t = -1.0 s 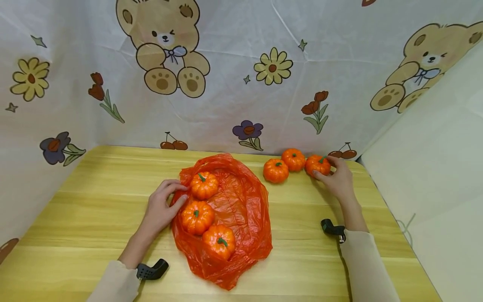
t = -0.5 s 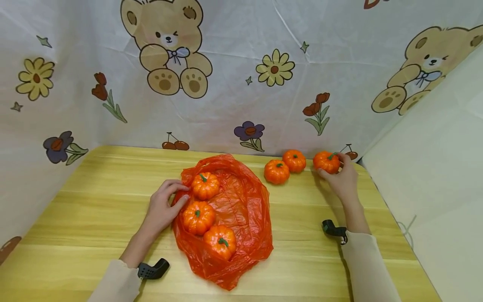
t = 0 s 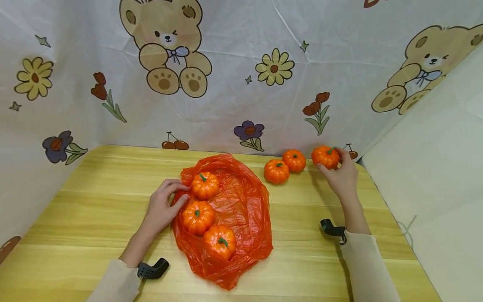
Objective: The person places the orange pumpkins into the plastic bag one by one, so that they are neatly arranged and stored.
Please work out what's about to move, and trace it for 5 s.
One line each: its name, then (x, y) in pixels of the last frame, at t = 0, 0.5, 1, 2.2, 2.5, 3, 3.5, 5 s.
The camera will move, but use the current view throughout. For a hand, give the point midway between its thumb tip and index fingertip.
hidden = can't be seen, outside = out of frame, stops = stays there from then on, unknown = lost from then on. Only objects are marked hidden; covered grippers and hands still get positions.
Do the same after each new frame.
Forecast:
small orange pumpkin: (325, 158) (309, 153) (281, 153) (232, 177) stops
right hand: (331, 156) (313, 152) (284, 154) (236, 178) (236, 182) (241, 170) (253, 163) (298, 157)

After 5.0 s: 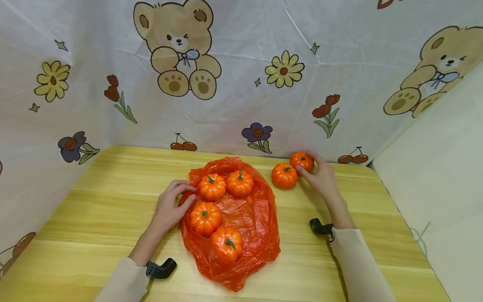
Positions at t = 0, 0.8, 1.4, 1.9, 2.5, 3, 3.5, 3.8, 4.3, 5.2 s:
small orange pumpkin: (302, 163) (303, 165) (306, 163) (304, 155) (282, 159) (258, 177) (244, 194) (238, 202) (234, 208) (232, 207)
right hand: (307, 159) (309, 163) (310, 162) (308, 152) (285, 158) (259, 176) (245, 193) (239, 202) (234, 207) (237, 206)

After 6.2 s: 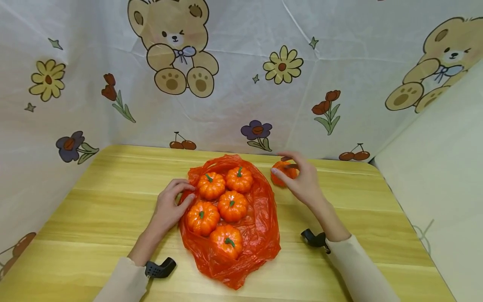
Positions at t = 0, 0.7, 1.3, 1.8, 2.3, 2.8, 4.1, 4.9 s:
small orange pumpkin: (284, 174) (284, 174) (283, 174) (282, 175) (282, 181) (272, 191) (260, 218) (260, 218)
right hand: (279, 163) (288, 163) (283, 171) (282, 173) (282, 179) (271, 192) (257, 219) (288, 184)

